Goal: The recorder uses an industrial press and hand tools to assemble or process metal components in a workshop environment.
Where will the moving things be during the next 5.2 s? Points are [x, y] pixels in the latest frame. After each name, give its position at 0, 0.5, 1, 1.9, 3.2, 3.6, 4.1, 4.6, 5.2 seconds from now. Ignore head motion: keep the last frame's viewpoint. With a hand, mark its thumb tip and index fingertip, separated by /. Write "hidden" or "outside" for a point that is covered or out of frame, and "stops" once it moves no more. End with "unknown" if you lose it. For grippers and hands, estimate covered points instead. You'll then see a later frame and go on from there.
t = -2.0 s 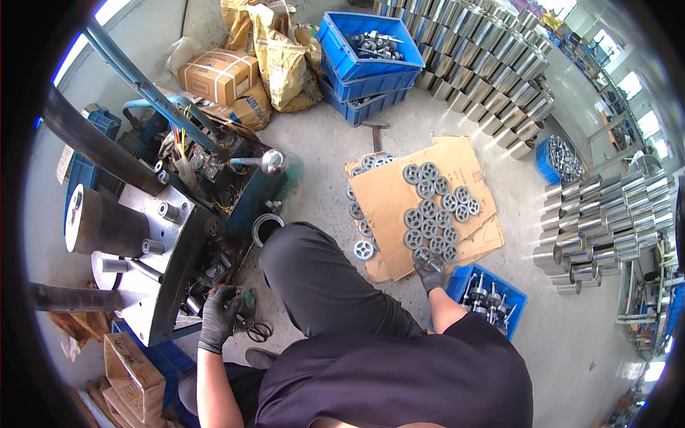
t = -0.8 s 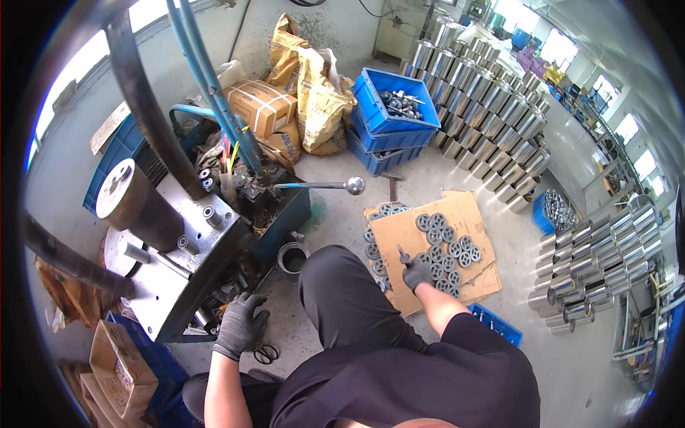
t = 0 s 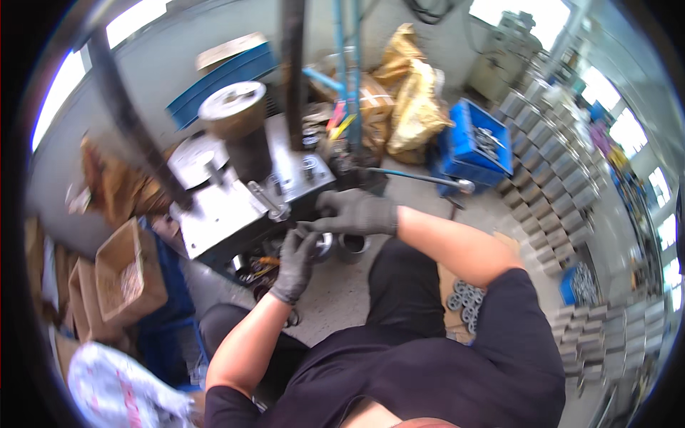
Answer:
steel shaft with spoked gear wheel: [319, 241] [303, 246] [312, 249] [289, 238] [224, 83] [228, 83] [230, 83] stops
long steel sleeve tube: [263, 198] [263, 198] [263, 198] [240, 193] [213, 25] [215, 30] [220, 28] [224, 26] [227, 32]
blue press lever with ball knob: [417, 178] [406, 173] [403, 174] [402, 173] [402, 175] [405, 188] stops
left hand: [314, 235]/[313, 222] [317, 248]/[320, 246] [323, 251]/[326, 250] [293, 228]/[298, 234] [234, 82]/[229, 83] [237, 75]/[231, 78] [235, 69]/[232, 69] [233, 70]/[213, 56] [229, 71]/[217, 59]
right hand: [318, 229]/[324, 211] [436, 171]/[436, 153] [429, 181]/[428, 165] [421, 185]/[421, 166] [416, 184]/[416, 175] [425, 224]/[421, 214] [432, 231]/[425, 219] [433, 227]/[427, 215] [433, 225]/[428, 212]

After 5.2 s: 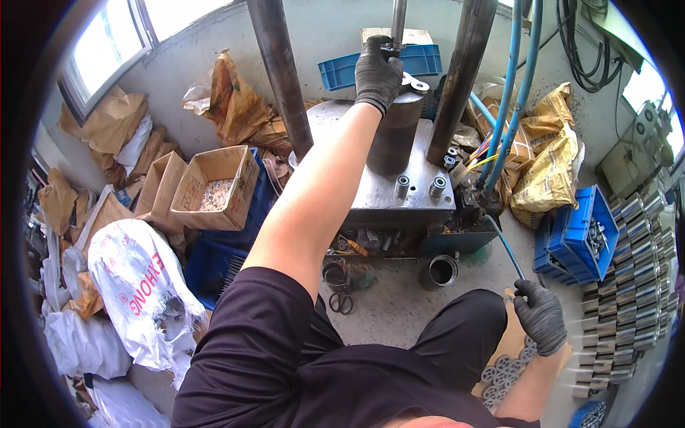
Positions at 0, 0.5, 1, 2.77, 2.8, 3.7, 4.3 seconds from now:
long steel sleeve tube: [399, 19] [400, 24] [399, 24] [397, 34] stops
blue press lever with ball knob: [507, 250] [508, 251] [518, 233] [509, 256] [509, 256] [513, 250] [513, 249]
left hand: [393, 59]/[385, 42] [404, 62]/[387, 42] [405, 63]/[399, 57] [405, 56]/[396, 49] [405, 55]/[396, 50] [400, 58]/[400, 57] [400, 59]/[398, 56]
right hand: [519, 299]/[520, 284] [519, 299]/[520, 291] [556, 242]/[557, 228] [513, 313]/[517, 312] [514, 312]/[517, 311] [525, 299]/[522, 290] [527, 297]/[522, 288]

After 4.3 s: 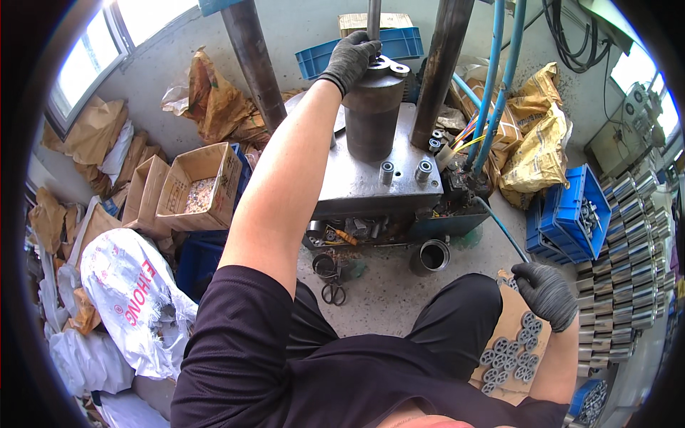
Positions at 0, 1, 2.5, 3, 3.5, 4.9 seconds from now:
blue press lever with ball knob: [505, 232] [526, 192] [530, 176] [515, 204] [546, 240] [546, 240]
left hand: [380, 43]/[378, 40] [379, 44]/[380, 42] [362, 82]/[355, 66] [390, 173]/[389, 168] [396, 186]/[394, 178] [387, 58]/[376, 48]
right hand: [521, 281]/[516, 272] [571, 148]/[571, 142] [555, 117]/[555, 112] [554, 182]/[555, 175] [440, 229]/[441, 209] [400, 71]/[402, 59]

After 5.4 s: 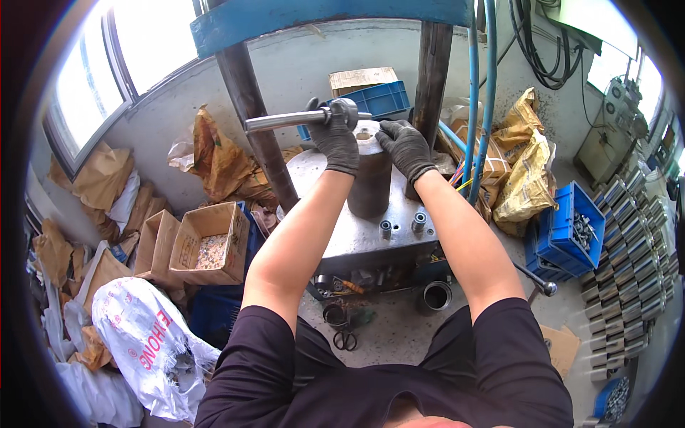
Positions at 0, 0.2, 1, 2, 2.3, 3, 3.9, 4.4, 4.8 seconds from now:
steel shaft with spoked gear wheel: [344, 113] [349, 116] [372, 105] [374, 104] [378, 101] [379, 102] stops
long steel sleeve tube: [284, 121] [284, 113] [330, 53] [344, 44] [366, 42] [372, 42] [373, 45] [373, 47] [378, 47]
blue press lever with ball knob: [527, 273] [527, 273] [527, 273] [512, 216] [512, 215] [504, 260] [505, 264] [505, 265] [516, 222]
left hand: [342, 102]/[320, 97] [341, 103]/[321, 99] [373, 91]/[363, 81] [377, 86]/[362, 83] [384, 88]/[368, 78] [385, 83]/[374, 78] stops
right hand: [378, 134]/[382, 123] [377, 134]/[385, 116] [503, 238]/[501, 230] [520, 159]/[520, 154] [520, 161]/[522, 160] [517, 297]/[513, 289] [516, 309]/[514, 304] [518, 301]/[517, 295] [536, 164]/[534, 150]

